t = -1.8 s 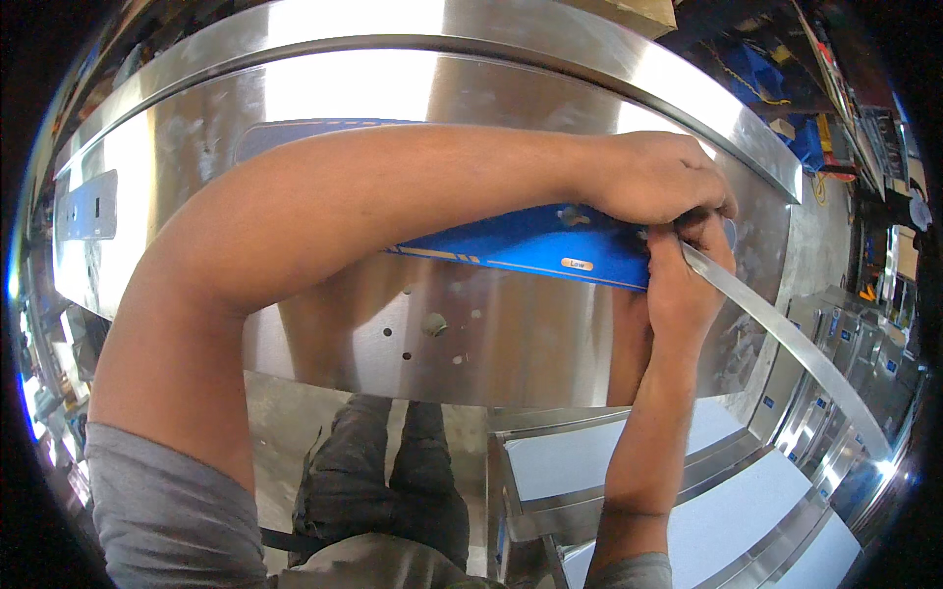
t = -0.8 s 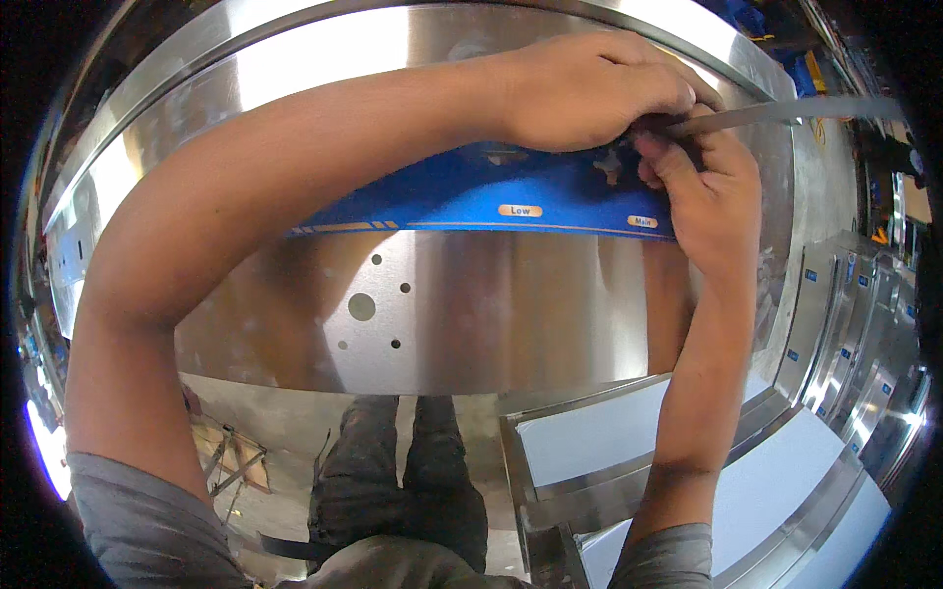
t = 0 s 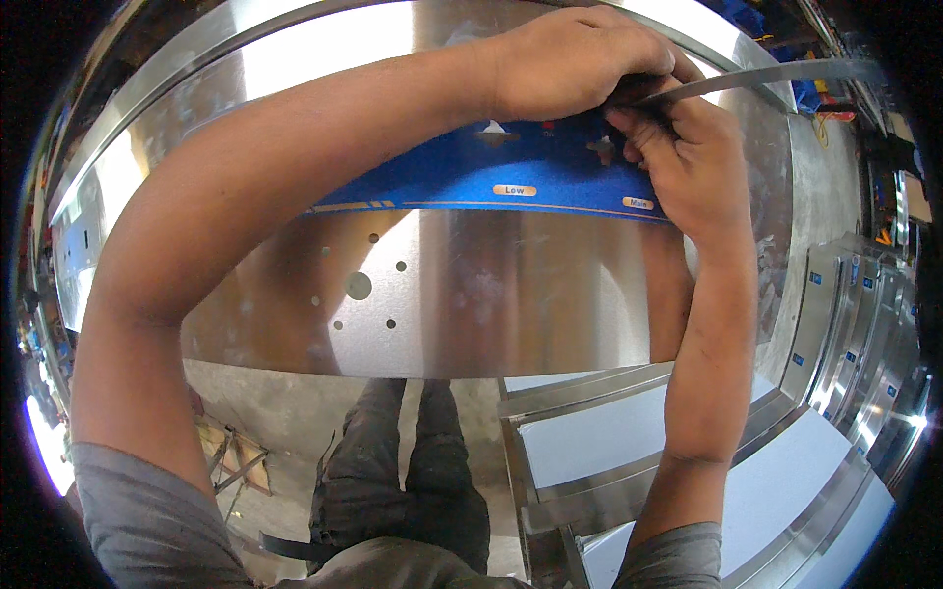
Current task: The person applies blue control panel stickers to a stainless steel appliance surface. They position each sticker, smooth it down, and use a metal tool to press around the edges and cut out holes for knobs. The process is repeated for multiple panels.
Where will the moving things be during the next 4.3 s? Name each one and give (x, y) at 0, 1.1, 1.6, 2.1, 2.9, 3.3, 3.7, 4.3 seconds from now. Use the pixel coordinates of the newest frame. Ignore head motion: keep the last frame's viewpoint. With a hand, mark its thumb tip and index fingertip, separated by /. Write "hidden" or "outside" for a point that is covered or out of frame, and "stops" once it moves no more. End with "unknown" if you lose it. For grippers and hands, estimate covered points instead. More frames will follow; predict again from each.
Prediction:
long thin metal blade: (759, 75) (720, 52) (776, 87) (773, 83) (804, 239) (797, 220) (797, 201) (784, 169)
left hand: (661, 57)/(688, 96) (657, 78)/(679, 97) (661, 70)/(697, 92) (657, 68)/(686, 91) (679, 101)/(692, 122) (672, 94)/(687, 115) (672, 92)/(688, 123) (669, 94)/(689, 126)
right hand: (616, 112)/(615, 105) (602, 119)/(605, 108) (631, 114)/(634, 102) (638, 110)/(638, 109) (641, 143)/(627, 132) (633, 131)/(630, 123) (625, 129)/(617, 126) (619, 128)/(621, 131)

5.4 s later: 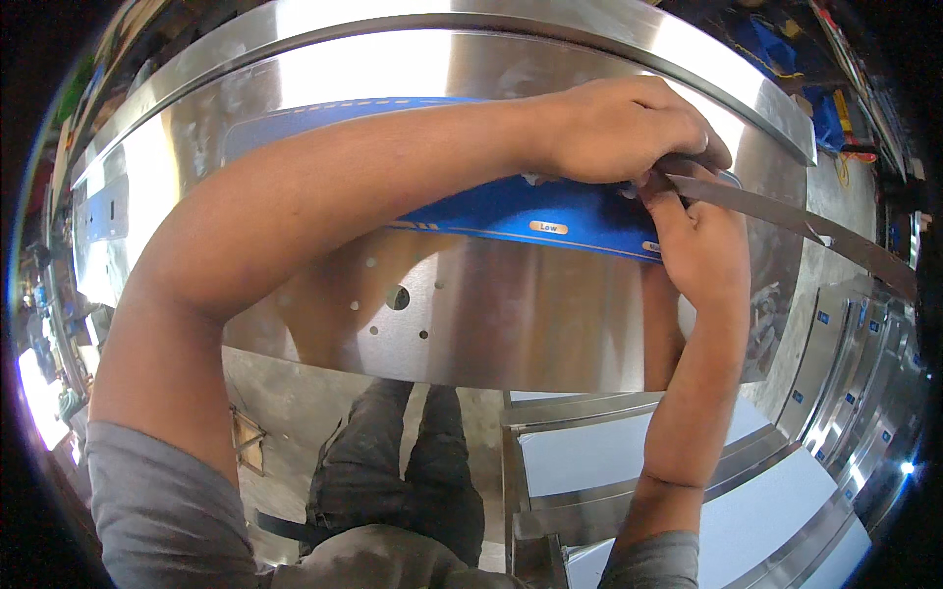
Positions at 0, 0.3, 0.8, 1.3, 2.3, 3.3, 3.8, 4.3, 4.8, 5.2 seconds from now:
long thin metal blade: (796, 219) (797, 209) (802, 219) (800, 247) (790, 226) (785, 218) (793, 223) (802, 199) (798, 240) (790, 202)
left hand: (699, 143)/(707, 172) (698, 123)/(716, 154) (690, 112)/(710, 144) (698, 147)/(700, 185) (696, 133)/(694, 166) (692, 110)/(701, 149) (696, 112)/(705, 148) (693, 122)/(686, 163) (693, 118)/(694, 145) (691, 124)/(702, 164)
right hand: (644, 171)/(654, 180) (637, 157)/(645, 161) (667, 166)/(664, 187) (651, 179)/(647, 187) (638, 191)/(635, 179) (624, 182)/(626, 175) (628, 186)/(630, 174) (651, 178)/(651, 171) (649, 169)/(662, 173) (632, 167)/(638, 165)

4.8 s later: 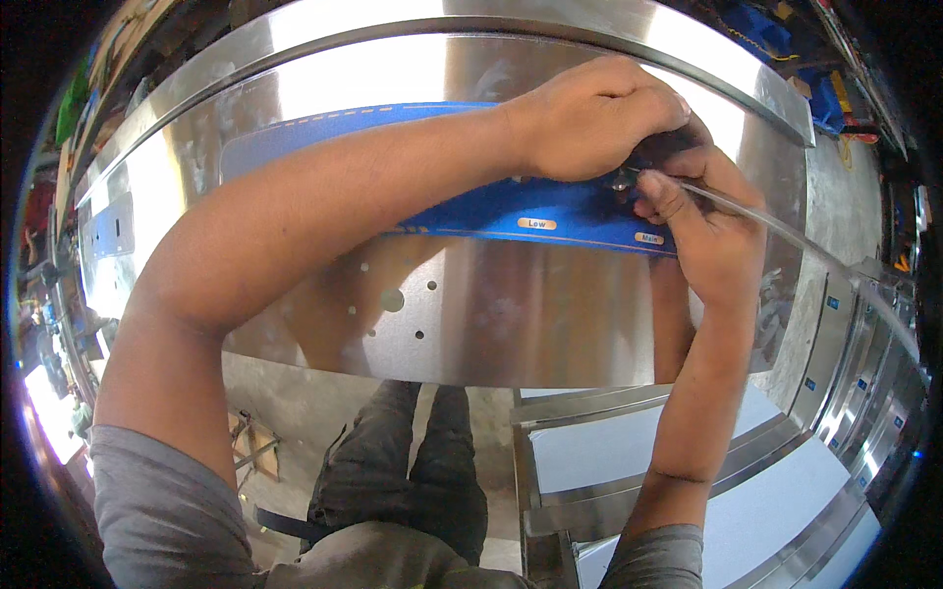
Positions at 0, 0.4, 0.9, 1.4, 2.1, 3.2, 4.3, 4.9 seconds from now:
long thin metal blade: (796, 237) (786, 198) (784, 200) (786, 184) (788, 178) (786, 213) stops
left hand: (679, 117)/(685, 143) (678, 122)/(694, 162) (678, 117)/(694, 153) (680, 116)/(701, 151) (678, 119)/(694, 154) (672, 119)/(693, 161) (672, 106)/(685, 147) (671, 107)/(686, 147)
right hand: (637, 172)/(652, 175) (621, 171)/(628, 168) (621, 182)/(627, 164) (628, 180)/(624, 165) (625, 177)/(622, 166) (621, 188)/(621, 180) (615, 180)/(617, 168) (620, 179)/(619, 171)

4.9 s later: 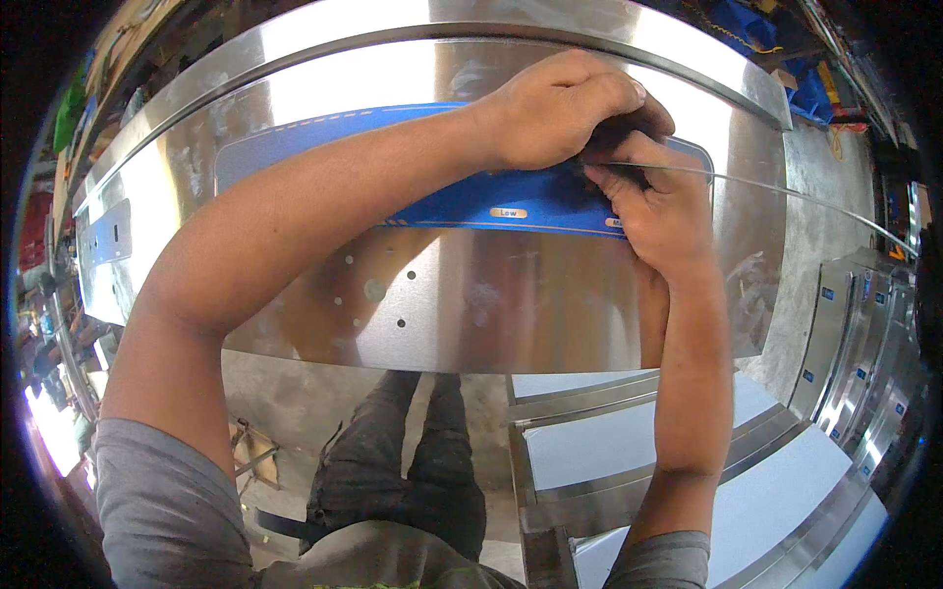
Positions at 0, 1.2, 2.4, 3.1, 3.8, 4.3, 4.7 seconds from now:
long thin metal blade: (766, 186) (757, 210) (780, 215) (768, 130) (753, 112) (755, 123) (752, 124)

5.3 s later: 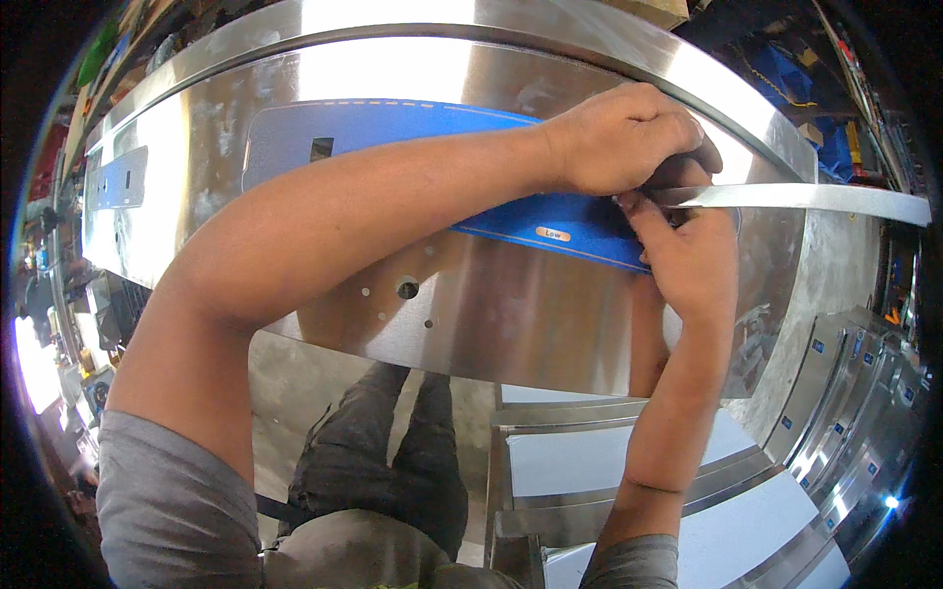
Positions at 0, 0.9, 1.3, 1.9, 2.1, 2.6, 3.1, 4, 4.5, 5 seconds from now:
long thin metal blade: (788, 194) (790, 169) (797, 202) (770, 343) (751, 347) (723, 362) (709, 376) (735, 375) (646, 349) (660, 331)
left hand: (690, 134)/(700, 172) (692, 133)/(698, 170) (691, 134)/(701, 166) (692, 133)/(704, 169) (692, 131)/(705, 167) (694, 134)/(705, 169) (690, 136)/(701, 170) (678, 133)/(693, 169) (595, 208)/(621, 202) (574, 192)/(586, 203)
right hand: (632, 193)/(641, 175) (633, 190)/(633, 195) (633, 206)/(636, 201) (632, 235)/(636, 218) (633, 235)/(636, 219) (631, 233)/(630, 217) (627, 231)/(624, 216) (678, 225)/(679, 207) (701, 224)/(702, 210) (702, 214)/(691, 212)

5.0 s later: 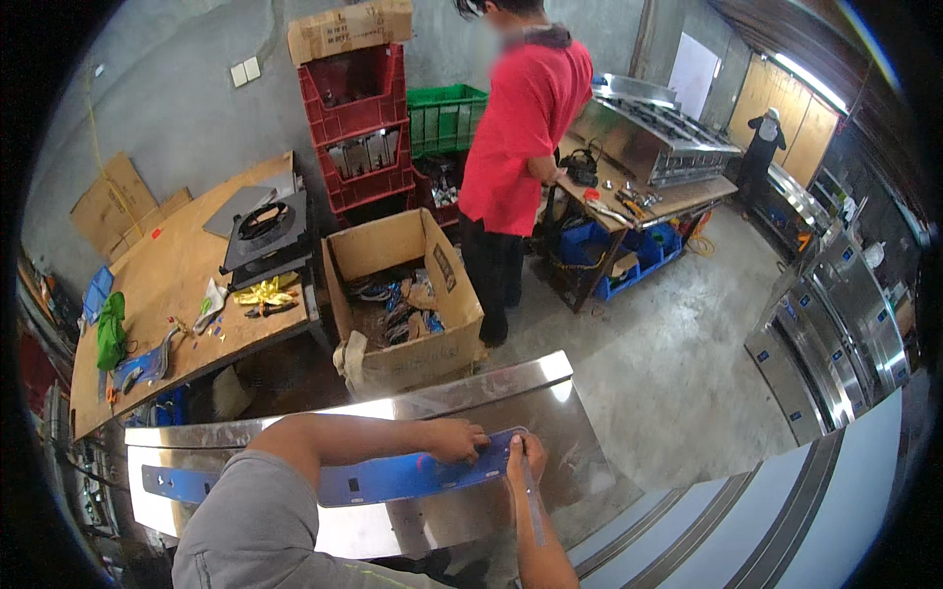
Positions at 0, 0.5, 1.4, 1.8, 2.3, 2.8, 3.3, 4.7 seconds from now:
long thin metal blade: (532, 493) (526, 489) (514, 490) (514, 484) (509, 482) (506, 483) stops
left hand: (460, 462)/(470, 463) (461, 463)/(470, 462) (452, 462)/(465, 465) (452, 459)/(464, 460) (451, 458)/(462, 457) (431, 477)/(442, 474) (425, 481)/(433, 476) (453, 469)/(470, 470)

